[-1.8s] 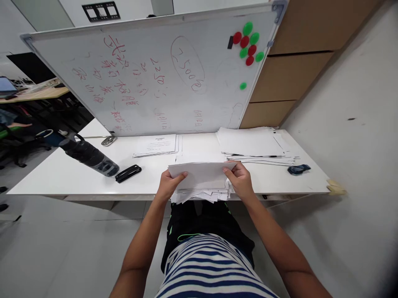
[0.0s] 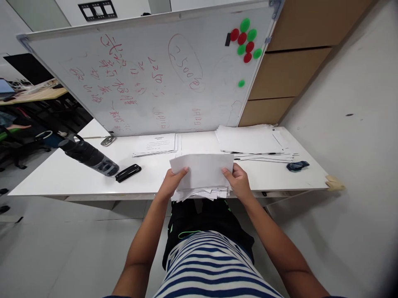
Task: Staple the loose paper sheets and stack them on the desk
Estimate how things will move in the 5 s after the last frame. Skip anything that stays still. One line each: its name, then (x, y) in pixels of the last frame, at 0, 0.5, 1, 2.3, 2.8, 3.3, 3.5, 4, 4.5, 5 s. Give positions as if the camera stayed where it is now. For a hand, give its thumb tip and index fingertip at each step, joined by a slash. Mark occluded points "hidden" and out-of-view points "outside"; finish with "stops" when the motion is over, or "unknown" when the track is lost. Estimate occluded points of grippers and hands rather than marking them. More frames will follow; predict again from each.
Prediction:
black stapler: (127, 172) (127, 172) (127, 172) (142, 178) stops
blank white paper sheets: (202, 171) (201, 176) (205, 176) (176, 172) (169, 176) (169, 176) (169, 177) (168, 175) (170, 175) (180, 171)
left hand: (188, 168)/(188, 165) (187, 172)/(187, 172) (175, 167)/(176, 165) (148, 178)/(145, 172) (149, 179)/(148, 172) (151, 158)/(151, 163) (153, 160)/(152, 161) (139, 157)/(144, 157) (141, 171)/(143, 177) (141, 171)/(143, 177)
right hand: (223, 168)/(221, 164) (220, 182)/(215, 183) (222, 180)/(221, 185) (183, 173)/(184, 173) (176, 174)/(178, 174) (178, 173)/(179, 176) (178, 174)/(181, 177) (175, 173)/(178, 178) (174, 174)/(180, 180) (194, 172)/(196, 180)

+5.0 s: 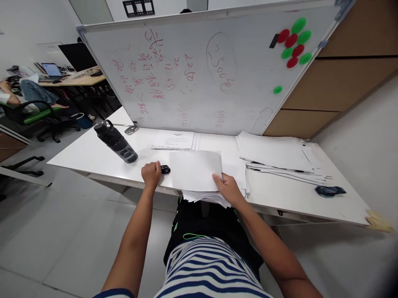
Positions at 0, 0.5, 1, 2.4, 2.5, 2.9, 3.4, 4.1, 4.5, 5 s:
black stapler: (159, 170) (159, 170) (153, 164) (147, 163) stops
blank white paper sheets: (195, 171) (212, 172) (215, 172) stops
left hand: (158, 163)/(158, 169) (157, 163)/(158, 169) (152, 158)/(152, 162) (181, 144)/(180, 142) (180, 144)/(178, 140) (179, 146)/(175, 139) (184, 146)/(180, 142) (182, 143)/(181, 143) stops
right hand: (212, 174)/(213, 183) (234, 176)/(236, 188) (252, 175)/(254, 183) stops

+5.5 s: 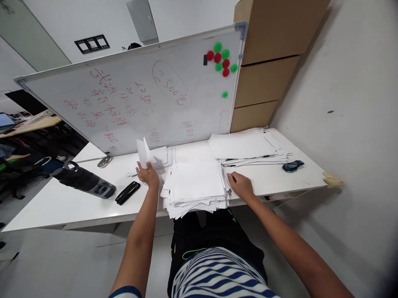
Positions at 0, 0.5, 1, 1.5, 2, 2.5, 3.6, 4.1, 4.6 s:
black stapler: (127, 193) (127, 193) (127, 193) (127, 193) (127, 193) (127, 193) (129, 192) (140, 194) (144, 199)
white sheets with printed heading: (146, 154) (192, 176) (168, 181) (195, 179) (194, 184) (197, 186) (203, 184) (185, 187) (174, 191)
left hand: (148, 164)/(139, 161) (183, 192)/(184, 181) (181, 197)/(158, 177) (180, 189)/(172, 178) (176, 186)/(176, 183) (180, 189)/(180, 186) (134, 191)/(124, 187) (140, 196)/(136, 193) (145, 201)/(141, 197)
right hand: (229, 176)/(229, 180) (189, 182)/(190, 165) (201, 194)/(193, 192) (212, 180)/(210, 175) (214, 180)/(212, 178) (216, 183)/(213, 182) (221, 181)/(219, 179) (203, 181)/(201, 178) (189, 184)/(188, 184)

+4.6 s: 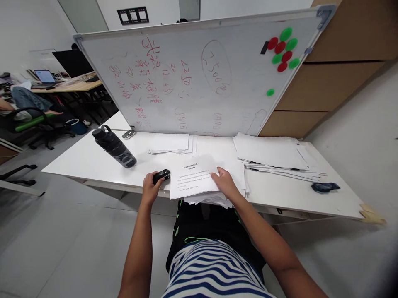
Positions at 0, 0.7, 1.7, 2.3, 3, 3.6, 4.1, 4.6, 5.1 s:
black stapler: (160, 176) (168, 176) (166, 171) (166, 173) (163, 172) (164, 170) (164, 171) (159, 171) (158, 169)
white sheets with printed heading: (194, 176) (190, 179) (188, 176) (188, 178) (186, 178) (220, 164) (213, 173) stops
left hand: (162, 178)/(159, 173) (170, 179)/(169, 173) (177, 155)/(173, 155) (178, 157)/(174, 157) (163, 169)/(162, 170) (162, 169)/(160, 169) (162, 168)/(161, 169) (157, 168)/(154, 168) (184, 147)/(179, 142)
right hand: (211, 173)/(208, 173) (205, 173)/(202, 173) (204, 175)/(204, 174) (203, 173)/(202, 176) (205, 173)/(207, 178) (246, 169)/(244, 172) (237, 174)/(240, 178) (258, 177)/(264, 170) (259, 175)/(263, 169)

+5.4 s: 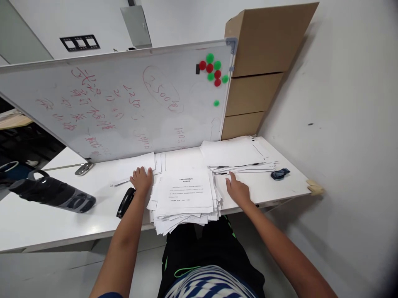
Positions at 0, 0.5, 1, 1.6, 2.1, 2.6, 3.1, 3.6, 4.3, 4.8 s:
white sheets with dense text: (134, 166) (135, 166) (134, 167) (135, 166) (133, 167) (138, 162) (154, 158) (181, 189) (187, 192) (189, 205)
left hand: (151, 169)/(145, 167) (149, 170)/(145, 170) (145, 172)/(144, 171) (149, 171)/(144, 169) (145, 171)/(144, 170) (141, 169)/(144, 173) (139, 179)/(148, 171) (148, 216)/(152, 187) (171, 194)/(171, 192) (170, 204)/(169, 201)
right hand: (228, 179)/(232, 172) (228, 179)/(232, 173) (228, 179)/(232, 173) (228, 180)/(232, 173) (228, 180)/(231, 173) (228, 179)/(231, 174) (220, 190)/(220, 176) (203, 185)/(201, 180) (202, 191)/(200, 185) (204, 204)/(200, 200)

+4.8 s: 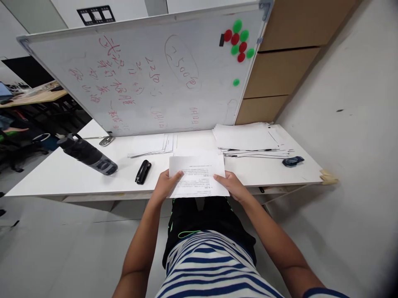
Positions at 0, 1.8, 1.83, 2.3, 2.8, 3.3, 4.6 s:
black stapler: (143, 171) (153, 174) stops
white sheets with dense text: (198, 175) (173, 172) (173, 173) (171, 175) (173, 171) (175, 168) (170, 173)
left hand: (183, 172)/(181, 172) (155, 174)/(153, 173) (154, 174)/(153, 173) (147, 166)/(149, 163) (160, 153)/(156, 154) (166, 154)/(159, 153) (153, 175)/(148, 172)
right hand: (213, 174)/(209, 173) (182, 160)/(184, 162) (182, 159)/(184, 161) (183, 160)/(186, 163) (183, 160)/(185, 163) (185, 162)/(183, 160) (185, 164)/(187, 168)

